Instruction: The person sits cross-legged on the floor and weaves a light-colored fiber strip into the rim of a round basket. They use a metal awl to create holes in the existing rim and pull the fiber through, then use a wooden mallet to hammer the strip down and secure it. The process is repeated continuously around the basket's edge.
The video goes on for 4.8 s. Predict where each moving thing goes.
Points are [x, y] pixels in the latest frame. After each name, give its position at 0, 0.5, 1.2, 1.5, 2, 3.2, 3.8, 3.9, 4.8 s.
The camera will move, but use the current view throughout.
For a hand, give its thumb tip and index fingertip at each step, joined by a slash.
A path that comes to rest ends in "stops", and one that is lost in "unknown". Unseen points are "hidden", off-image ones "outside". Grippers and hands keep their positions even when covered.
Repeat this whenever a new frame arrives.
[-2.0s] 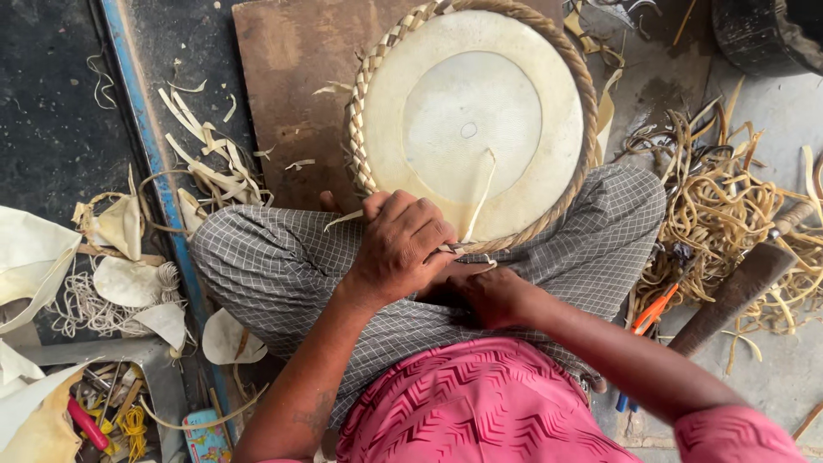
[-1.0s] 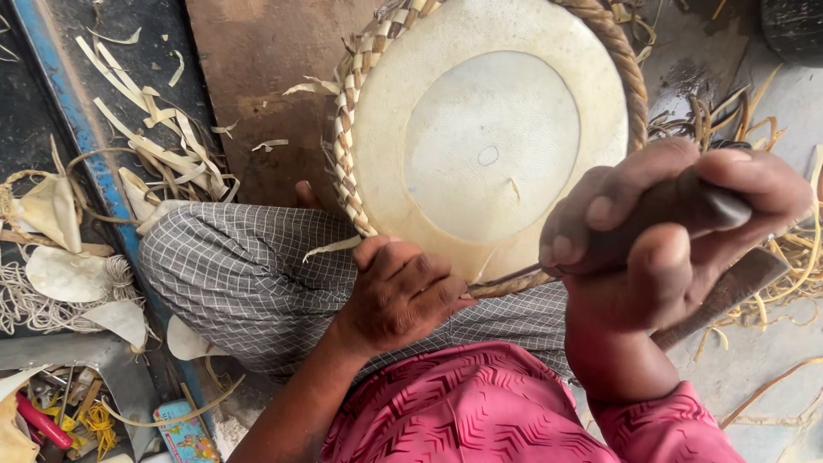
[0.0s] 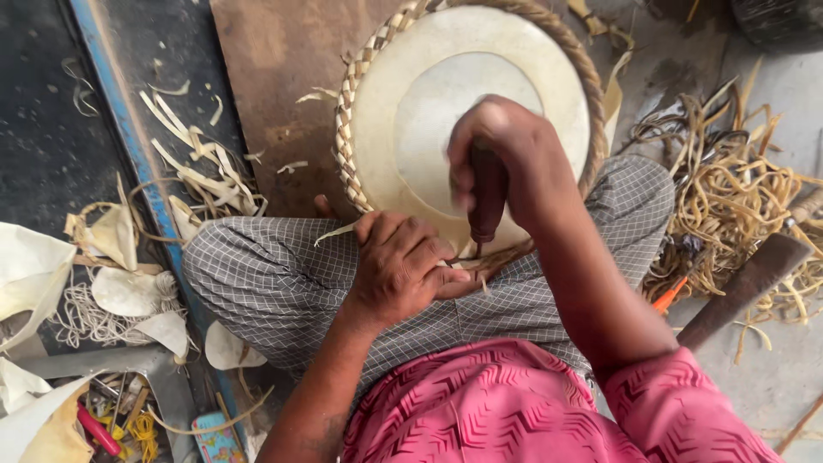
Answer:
round drum with hide top and braided rim: [469, 131] [476, 134] [476, 135] [498, 138] [481, 135] [481, 135] [481, 135] [481, 135] [492, 128]
metal awl with wooden handle: [486, 195] [478, 200] [478, 200] [478, 200] [478, 200] [478, 200] [478, 200] [478, 200] [514, 189]
light-colored fiber strip: [484, 280] [491, 271] [495, 287] [468, 277] [455, 290] [460, 291] [463, 291] [462, 290] [475, 283]
left hand: [472, 276]/[448, 256] [466, 279]/[451, 255] [465, 280]/[449, 259] [467, 276]/[453, 255] [454, 291]/[460, 291] [463, 276]/[464, 265] [473, 275]/[468, 266] [475, 278]/[467, 264] [468, 273]/[466, 261]
right hand: [489, 124]/[476, 164] [491, 275]/[494, 272] [518, 310]/[514, 319] [471, 297]/[463, 304] [469, 319]/[467, 325] [509, 292]/[517, 285] [487, 285]/[488, 269] [488, 276]/[492, 266] [510, 161]/[527, 104]

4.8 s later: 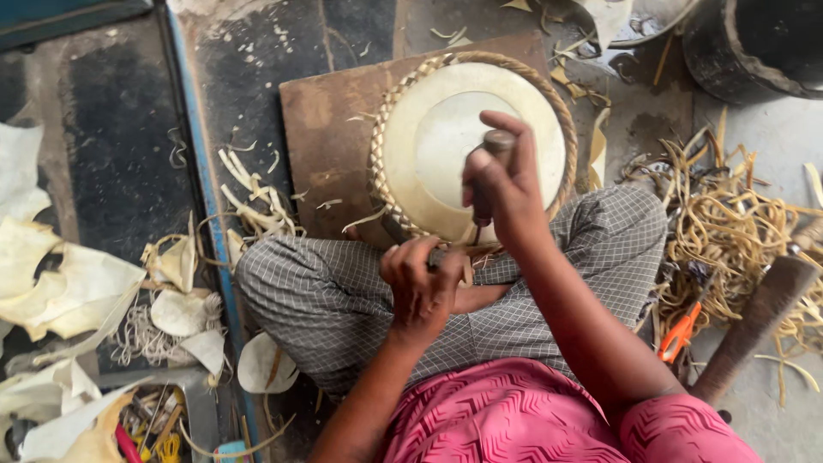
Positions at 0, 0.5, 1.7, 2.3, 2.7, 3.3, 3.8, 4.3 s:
round drum with hide top and braided rim: [473, 152] [464, 159] [465, 153] [452, 156] [469, 155] [453, 148] [450, 142] [447, 141]
metal awl with wooden handle: [487, 183] [553, 49] [494, 268] [494, 268] [484, 278] [609, 215] [552, 173] [560, 207]
light-colored fiber strip: [467, 268] hidden [508, 222] [493, 215] [496, 206] stops
left hand: [464, 268]/[458, 251] [501, 282]/[491, 246] [492, 284]/[465, 253] [479, 257]/[466, 246] stops
right hand: [480, 159]/[490, 120] outside/[582, 9] [506, 215]/[514, 212] [531, 207]/[515, 206] [488, 296]/[477, 274] [668, 207]/[694, 180] [624, 162]/[642, 155] [594, 233]/[563, 200]

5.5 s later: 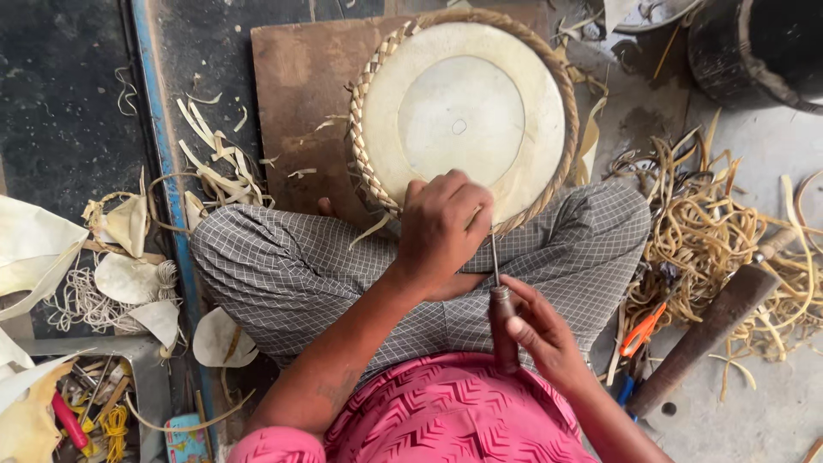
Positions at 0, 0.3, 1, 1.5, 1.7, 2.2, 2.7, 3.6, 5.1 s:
metal awl with wooden handle: [502, 315] [511, 322] [511, 322] [499, 299] [499, 297] [499, 296] [501, 300] [504, 302] [531, 334]
light-colored fiber strip: [497, 240] [501, 252] [488, 238] [464, 218] [464, 214] [465, 213] [466, 219] [468, 211] [483, 258]
left hand: [487, 208]/[482, 206] [491, 269]/[493, 247] [501, 246]/[492, 254] [471, 223]/[460, 221] [471, 223]/[460, 221] [470, 223]/[460, 223] [480, 225]/[468, 222] [476, 223]/[464, 223] [468, 240]/[466, 227]
right hand: [513, 317]/[509, 276] [527, 266]/[515, 277] [524, 274]/[521, 229] [491, 308]/[485, 273] [492, 305]/[485, 272] [492, 304]/[485, 271] [494, 298]/[482, 284] [507, 295]/[482, 282] [536, 357]/[515, 319]

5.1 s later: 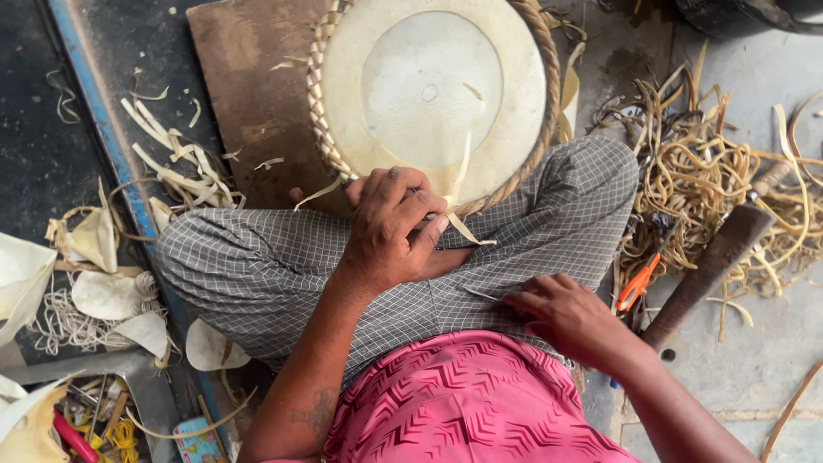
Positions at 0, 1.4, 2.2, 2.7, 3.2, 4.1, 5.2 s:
round drum with hide top and braided rim: [435, 93] [430, 92] [423, 90] [417, 88] [415, 90] [413, 84] [423, 91]
metal awl with wooden handle: [521, 309] [527, 307] [559, 110] [446, 93] [542, 243] [505, 275] [472, 283]
left hand: [447, 222]/[444, 209] [447, 230]/[436, 201] [449, 230]/[435, 210] [441, 217]/[429, 208] [439, 214]/[426, 205] [446, 209]/[435, 203] [465, 191]/[454, 151]
right hand: [527, 331]/[503, 294] [543, 331]/[541, 293] [613, 100]/[627, 31] [410, 90]/[431, 20] [571, 287]/[541, 230] [501, 300]/[509, 262] [487, 279]/[474, 247]

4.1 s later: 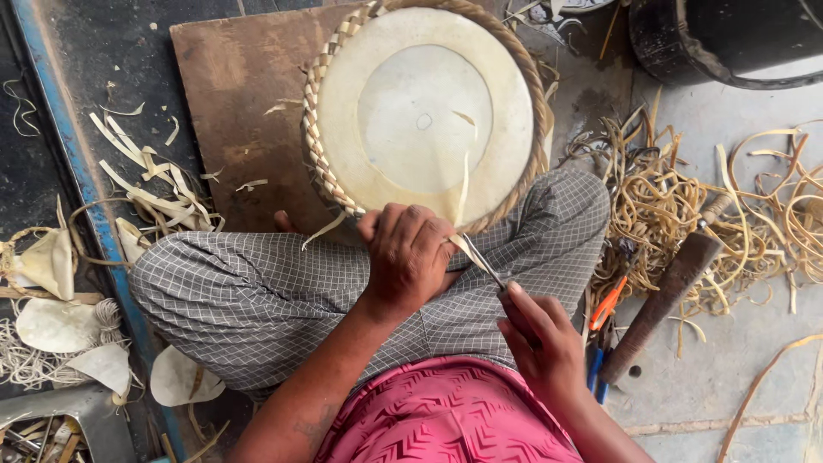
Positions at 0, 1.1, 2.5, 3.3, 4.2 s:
metal awl with wooden handle: [511, 301] [476, 308] [474, 297] [471, 298] [585, 344]
light-colored fiber strip: [463, 189] [467, 193] [449, 218] [449, 215] [474, 245]
left hand: [456, 238]/[448, 233] [473, 220]/[464, 182] [440, 224]/[432, 221] [450, 218]/[436, 223] [454, 241]/[451, 233]
right hand: [506, 325]/[516, 289] [492, 305]/[478, 273] [468, 321]/[472, 269] [466, 322]/[468, 275] [590, 362]/[568, 325]

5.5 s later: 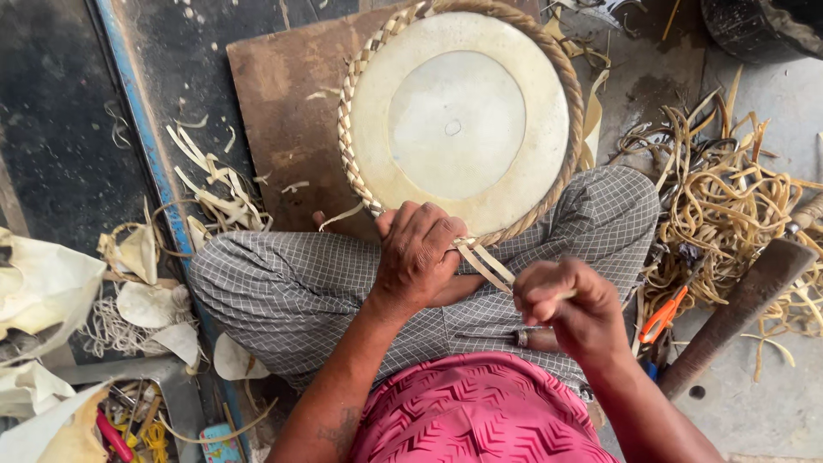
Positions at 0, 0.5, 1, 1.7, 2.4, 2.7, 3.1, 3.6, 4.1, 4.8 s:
round drum with hide top and braided rim: [460, 125] [442, 108] [436, 93] [393, 83] [411, 94] [428, 109] [455, 130] [466, 147] [463, 142] [462, 138]
metal awl with wooden handle: [530, 340] [530, 340] [540, 215] [487, 148] [452, 164] [477, 212] [498, 255] [494, 279] stops
light-colored fiber strip: [495, 264] [487, 202] outside [393, 10] outside hidden hidden hidden hidden hidden
light-colored fiber strip: [485, 270] [466, 216] outside [376, 19] outside [457, 108] [523, 237] [503, 262] [485, 235] [458, 244]
left hand: [448, 247]/[459, 232] [438, 185]/[437, 179] [376, 47]/[361, 62] [369, 60]/[367, 73] [392, 78]/[389, 86] [436, 146]/[428, 139] [490, 230]/[484, 217] [484, 251]/[486, 235] [485, 241]/[478, 233] [480, 231]/[470, 224]
right hand: [541, 310]/[537, 303] [535, 348]/[536, 319] [540, 243]/[548, 186] [498, 171]/[490, 118] [448, 183]/[456, 126] [480, 241]/[486, 195] [483, 271]/[503, 248] [524, 276]/[513, 277] [513, 241]/[495, 215] [521, 274]/[528, 247]

